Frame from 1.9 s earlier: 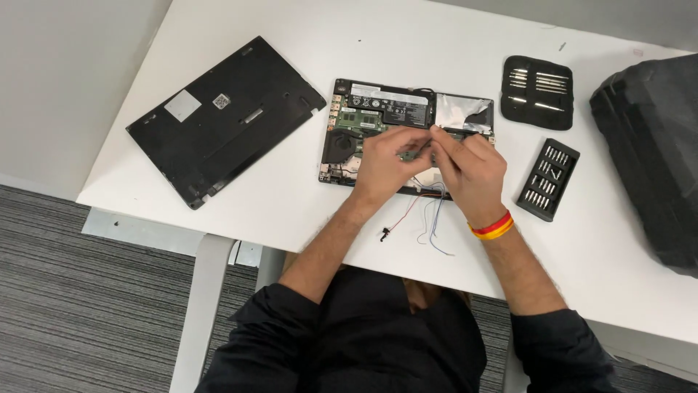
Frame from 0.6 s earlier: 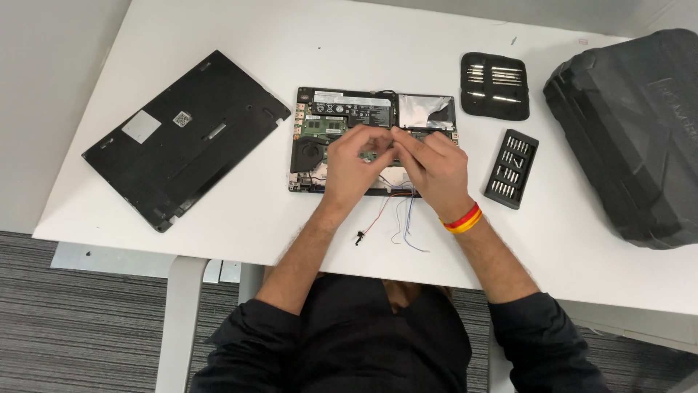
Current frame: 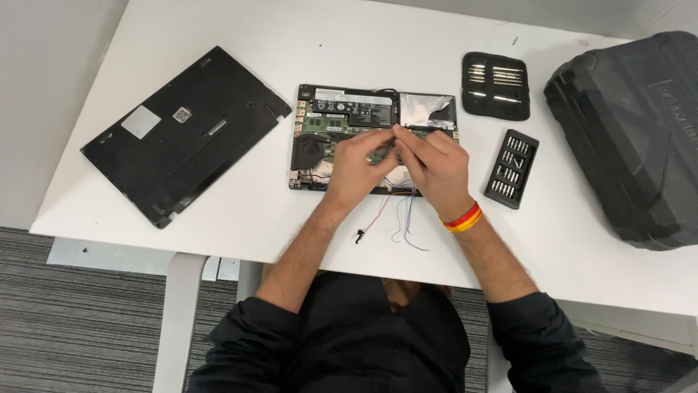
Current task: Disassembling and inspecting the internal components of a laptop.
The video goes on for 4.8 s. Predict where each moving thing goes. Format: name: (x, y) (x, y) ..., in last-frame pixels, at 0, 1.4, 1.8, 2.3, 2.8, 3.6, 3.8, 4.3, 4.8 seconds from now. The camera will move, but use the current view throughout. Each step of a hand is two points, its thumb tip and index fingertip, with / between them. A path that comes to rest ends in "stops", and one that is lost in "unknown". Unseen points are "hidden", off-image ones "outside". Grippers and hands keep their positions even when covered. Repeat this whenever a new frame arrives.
silver precision screwdriver: (390, 140) (431, 135) (423, 139) (423, 139) (423, 140) (423, 141) (423, 140) (418, 134) (414, 135)
left hand: (396, 151)/(396, 131) (391, 153)/(401, 136) (392, 154)/(401, 139) (393, 155)/(402, 143) (393, 155)/(401, 143) (393, 156)/(402, 143) (393, 156)/(401, 144) (424, 145)/(423, 131) (420, 144)/(420, 132)
right hand: (397, 144)/(397, 125) (435, 121)/(440, 109) (424, 126)/(427, 115) (423, 129)/(426, 116) (422, 129)/(426, 117) (422, 132)/(426, 119) (423, 131)/(428, 118) (422, 137)/(431, 122) (420, 140)/(426, 128)

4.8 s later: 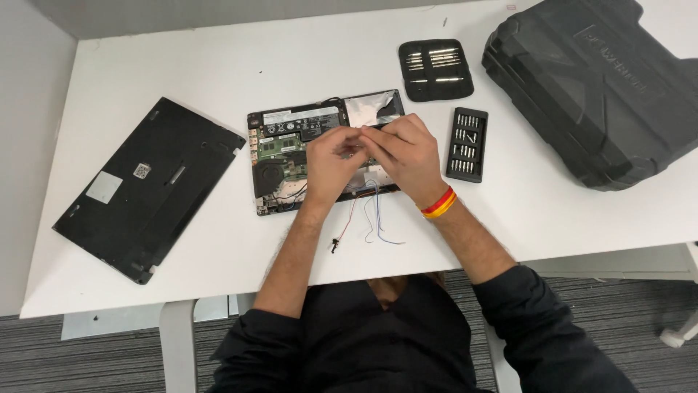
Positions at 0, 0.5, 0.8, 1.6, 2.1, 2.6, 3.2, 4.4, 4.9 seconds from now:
silver precision screwdriver: (359, 136) (357, 137) (371, 129) (381, 123) (387, 120) (433, 90) (396, 132) stops
right hand: (364, 141)/(365, 129) (361, 142)/(363, 129) (367, 136)/(368, 124) (375, 126)/(379, 119) (381, 121)/(383, 114) (427, 93)/(423, 92) (382, 140)/(394, 127) stops

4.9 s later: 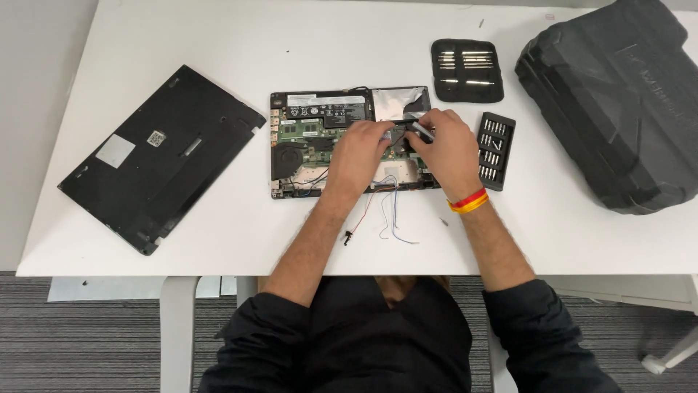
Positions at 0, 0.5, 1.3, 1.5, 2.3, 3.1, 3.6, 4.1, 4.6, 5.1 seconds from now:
silver precision screwdriver: (422, 130) (421, 131) (429, 122) (427, 119) (425, 123) (420, 122) (415, 123) (412, 125) (412, 125) (405, 126)
left hand: (389, 142)/(389, 127) (388, 142)/(388, 128) (343, 149)/(348, 139) (306, 165)/(306, 152) (297, 157)/(299, 148) (283, 172)/(271, 159) (269, 168)/(266, 159) (267, 166)/(263, 154) stops
right hand: (409, 136)/(424, 126) (408, 136)/(423, 126) (416, 121)/(427, 115) (417, 118)/(425, 112) (414, 120)/(420, 118) (407, 118)/(421, 132) (402, 121)/(419, 136) (399, 124)/(417, 137) (397, 124)/(415, 137) (399, 119)/(398, 123)

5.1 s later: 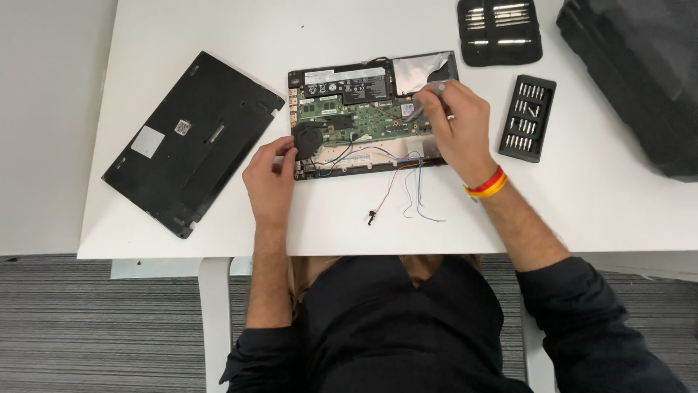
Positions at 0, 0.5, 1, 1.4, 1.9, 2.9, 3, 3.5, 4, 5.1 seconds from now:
silver precision screwdriver: (430, 98) (366, 99) (366, 96) (361, 100) (359, 100) (351, 102) (349, 95) (345, 90) (345, 92) (345, 98)
left hand: (294, 149)/(291, 136) (293, 152)/(293, 141) (293, 151)/(293, 141) (299, 147)/(295, 134) (365, 100)/(357, 89) (354, 102)/(361, 84) (353, 100)/(358, 78) (349, 95)/(340, 73) (348, 98)/(339, 77) (348, 100)/(350, 84)
right hand: (422, 91)/(422, 95) (359, 98)/(364, 101) (361, 97)/(364, 101) (354, 105)/(359, 105) (351, 120)/(352, 113) (353, 125)/(353, 119) (351, 124)/(351, 115) (349, 109)/(346, 98) (351, 111)/(346, 99) (350, 119)/(354, 111)

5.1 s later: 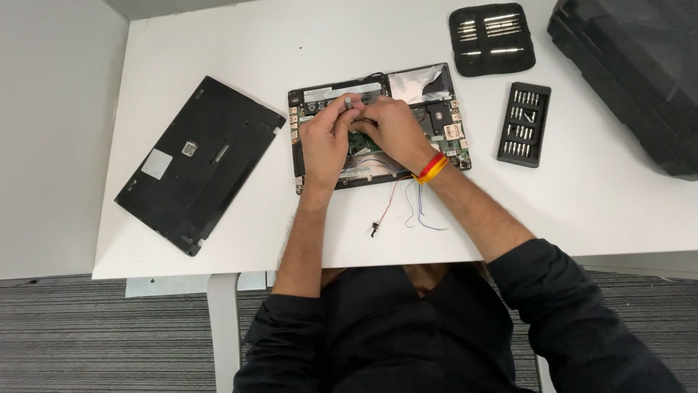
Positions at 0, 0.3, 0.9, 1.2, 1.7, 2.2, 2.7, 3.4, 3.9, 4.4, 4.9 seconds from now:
silver precision screwdriver: (349, 107) (349, 105) (351, 104) (349, 102) (355, 104) (340, 105) (336, 105) (308, 113) (308, 112) (313, 113) (315, 114)
left hand: (352, 108)/(354, 93) (351, 109)/(357, 94) (353, 107)/(352, 91) (352, 104)/(352, 92) (358, 110)/(355, 97) (350, 108)/(347, 98) (336, 104)/(339, 91) (318, 115)/(312, 105) (318, 115)/(311, 103) (316, 115)/(320, 101) (318, 118)/(322, 107)
right hand: (355, 127)/(359, 120) (352, 129)/(357, 120) (360, 125)/(361, 115) (360, 120)/(357, 105) (354, 123)/(353, 113) (353, 129)/(350, 117) (355, 124)/(348, 113) (353, 127)/(350, 120) stops

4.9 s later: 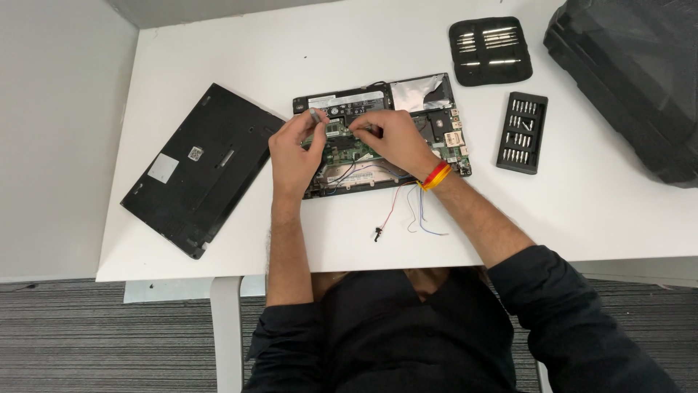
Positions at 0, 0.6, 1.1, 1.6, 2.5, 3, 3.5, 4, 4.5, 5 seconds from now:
left hand: (320, 122)/(324, 112) (327, 125)/(326, 114) (316, 123)/(323, 113) (321, 128)/(315, 114) (329, 134)/(322, 126) (323, 137)/(328, 128) (323, 137)/(330, 129) (327, 137)/(331, 127) (324, 140)/(329, 132) (324, 139)/(323, 128)
right hand: (356, 134)/(351, 127) (356, 134)/(351, 128) (356, 134)/(351, 127) (356, 134)/(351, 127) (356, 135)/(352, 127) (357, 134)/(351, 126) (356, 133)/(351, 126) (344, 133)/(339, 115) (321, 127)/(311, 114) (314, 132)/(307, 115)

